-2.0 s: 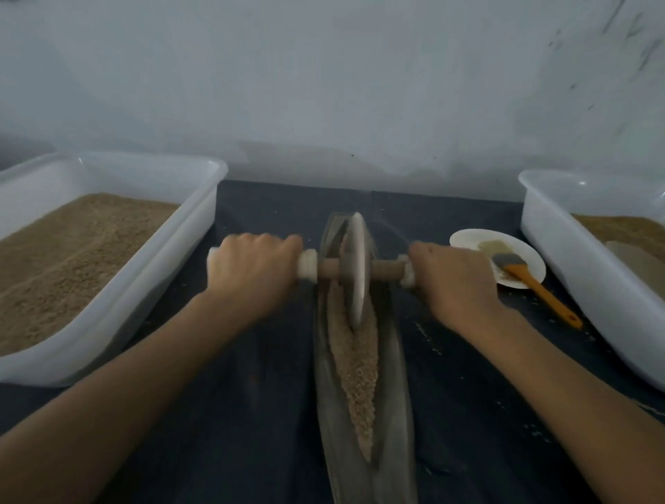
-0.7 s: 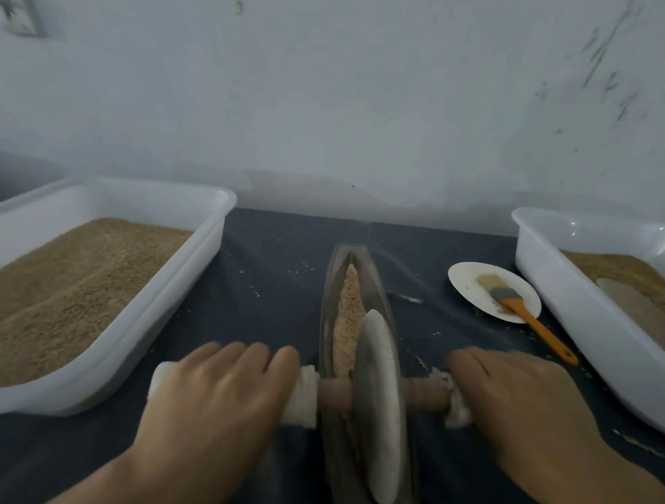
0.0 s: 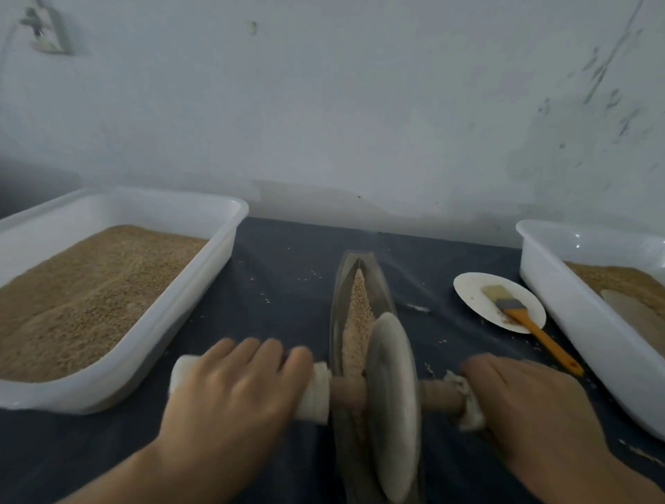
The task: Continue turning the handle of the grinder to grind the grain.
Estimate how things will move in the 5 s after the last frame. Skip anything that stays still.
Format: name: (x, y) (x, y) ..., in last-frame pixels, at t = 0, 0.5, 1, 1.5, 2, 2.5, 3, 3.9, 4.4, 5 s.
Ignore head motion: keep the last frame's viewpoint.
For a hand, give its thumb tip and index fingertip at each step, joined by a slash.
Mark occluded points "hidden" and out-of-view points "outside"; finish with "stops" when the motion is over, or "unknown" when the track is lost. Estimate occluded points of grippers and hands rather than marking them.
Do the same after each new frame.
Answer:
metal grinding wheel with wooden axle handles: (391, 398) (373, 290) (362, 308) (393, 401) (370, 286) (359, 320) (378, 396) (377, 380) (376, 370) (371, 300)
left hand: (269, 375)/(276, 387) (314, 280)/(313, 268) (304, 310)/(299, 301) (281, 379)/(280, 389) (309, 273)/(309, 265) (297, 330)/(290, 322) (279, 411)/(274, 395) (276, 415)/(288, 382) (291, 389)/(294, 360) (313, 287)/(311, 279)
right hand: (474, 452)/(476, 405) (410, 301)/(426, 295) (444, 337)/(440, 316) (472, 456)/(486, 421) (417, 296)/(425, 290) (440, 336)/(439, 319) (478, 438)/(480, 407) (443, 404)/(453, 380) (440, 399)/(452, 375) (412, 311)/(425, 303)

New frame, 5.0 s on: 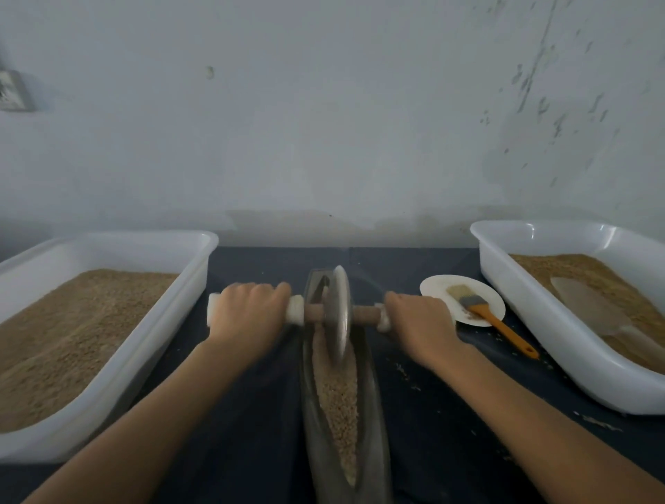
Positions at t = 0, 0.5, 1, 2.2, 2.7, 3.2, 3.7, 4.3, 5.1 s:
metal grinding wheel with wooden axle handles: (339, 314) (323, 317) (349, 397) (338, 301) (331, 344) (356, 397) (334, 302) (326, 311) (331, 296)
left hand: (283, 309)/(278, 301) (280, 329)/(268, 324) (257, 441)/(258, 409) (283, 299)/(280, 290) (282, 361)/(272, 348) (249, 417)/(258, 398) (284, 300)/(278, 291) (280, 315)/(268, 314) (280, 299)/(274, 295)
right hand: (379, 319)/(390, 310) (390, 314)/(385, 301) (416, 421)/(417, 386) (377, 303)/(386, 295) (412, 362)/(404, 339) (417, 414)/(431, 399) (378, 304)/(385, 295) (397, 317)/(392, 302) (378, 299)/(382, 290)

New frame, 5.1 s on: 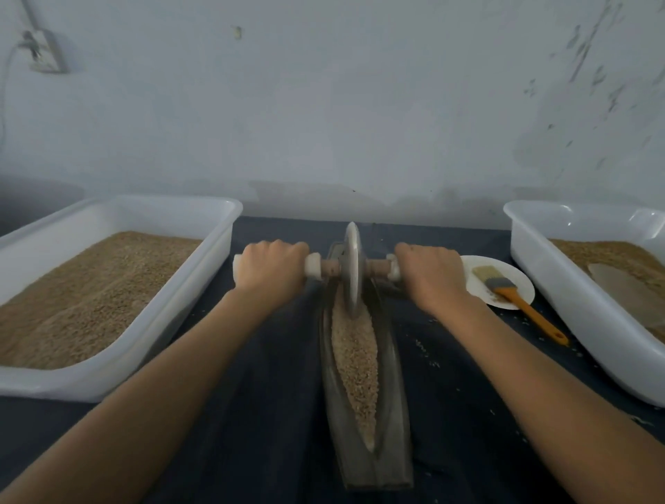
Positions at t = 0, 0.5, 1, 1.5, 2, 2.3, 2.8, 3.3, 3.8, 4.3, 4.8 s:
metal grinding wheel with wooden axle handles: (353, 268) (373, 364) (361, 329) (350, 263) (371, 353) (354, 262) (368, 332) (365, 348) (356, 262) (361, 324) (371, 354)
left hand: (302, 267)/(296, 263) (268, 387)/(278, 362) (292, 339)/(291, 322) (304, 266)/(297, 258) (271, 383)/(280, 351) (304, 260)/(301, 255) (286, 344)/(291, 322) (283, 381)/(290, 344) (304, 255)/(300, 252) (293, 336)/(289, 320) (273, 380)/(281, 352)
right hand: (401, 274)/(406, 264) (445, 405)/(449, 372) (424, 346)/(427, 329) (403, 278)/(407, 263) (431, 380)/(441, 354) (398, 269)/(403, 260) (426, 352)/(432, 333) (434, 366)/(432, 343) (395, 269)/(403, 260) (435, 349)/(433, 327) (440, 377)/(449, 357)

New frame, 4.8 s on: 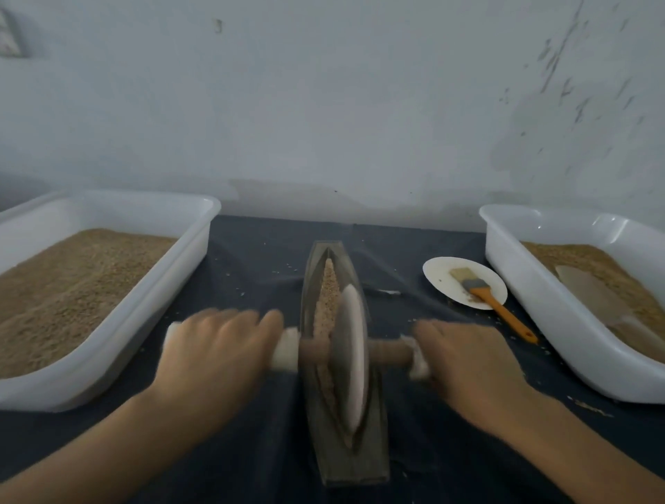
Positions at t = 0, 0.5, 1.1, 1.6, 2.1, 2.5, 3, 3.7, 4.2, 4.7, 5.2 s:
metal grinding wheel with wooden axle handles: (350, 354) (340, 269) (331, 290) (350, 367) (335, 282) (344, 337) (345, 339) (346, 315) (333, 269) (363, 374) (343, 309)
left hand: (251, 383)/(259, 354) (285, 263)/(281, 256) (285, 288)/(277, 280) (261, 416)/(261, 371) (283, 286)/(275, 275) (267, 364)/(274, 333) (264, 369)/(270, 338) (273, 333)/(274, 308) (284, 271)/(275, 264) (241, 393)/(253, 372) (275, 315)/(272, 300)
right hand: (417, 376)/(427, 356) (382, 277)/(389, 268) (393, 297)/(393, 286) (418, 375)/(427, 362) (383, 288)/(390, 278) (406, 352)/(411, 335) (414, 357)/(418, 340) (395, 330)/(408, 318) (387, 277)/(391, 266) (422, 404)/(432, 372) (396, 323)/(408, 310)

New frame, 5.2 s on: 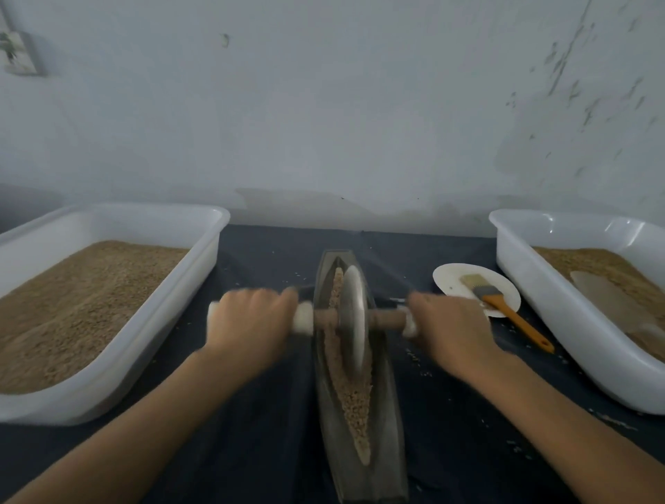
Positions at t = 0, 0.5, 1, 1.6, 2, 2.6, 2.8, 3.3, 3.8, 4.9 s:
metal grinding wheel with wooden axle handles: (353, 319) (348, 282) (363, 389) (356, 348) (345, 293) (353, 359) (340, 282) (354, 365) (354, 334) (346, 327)
left hand: (285, 326)/(283, 311) (291, 278)/(287, 271) (253, 421)/(257, 393) (269, 368)/(275, 347) (290, 293)/(285, 283) (267, 398)/(272, 364) (287, 285)/(281, 280) (279, 392)/(279, 361) (291, 334)/(286, 320) (283, 343)/(279, 327)
right hand: (407, 332)/(420, 319) (397, 289)/(405, 281) (465, 432)/(458, 392) (418, 367)/(429, 347) (398, 296)/(404, 287) (431, 375)/(427, 352) (398, 284)/(398, 272) (434, 390)/(433, 363) (407, 348)/(418, 334) (419, 339)/(417, 324)

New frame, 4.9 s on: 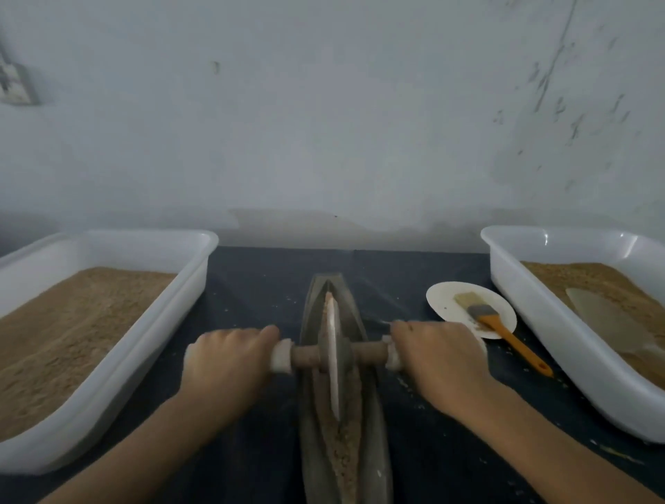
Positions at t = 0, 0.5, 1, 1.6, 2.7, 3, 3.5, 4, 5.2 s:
metal grinding wheel with wooden axle handles: (335, 355) (338, 388) (333, 296) (338, 324) (336, 363) (331, 371) (346, 380) (332, 298) (337, 385)
left hand: (270, 373)/(264, 357) (253, 428)/(254, 399) (278, 303)/(270, 296) (263, 342)/(265, 322) (254, 399)/(253, 377) (248, 415)/(247, 391) (252, 399)/(249, 384) (274, 301)/(267, 299) (241, 436)/(248, 400)
right hand: (412, 366)/(408, 351) (419, 398)/(414, 373) (378, 300)/(384, 289) (389, 331)/(397, 322) (408, 374)/(408, 352) (416, 374)/(410, 356) (412, 396)/(423, 377) (382, 301)/(387, 291) (422, 403)/(417, 380)

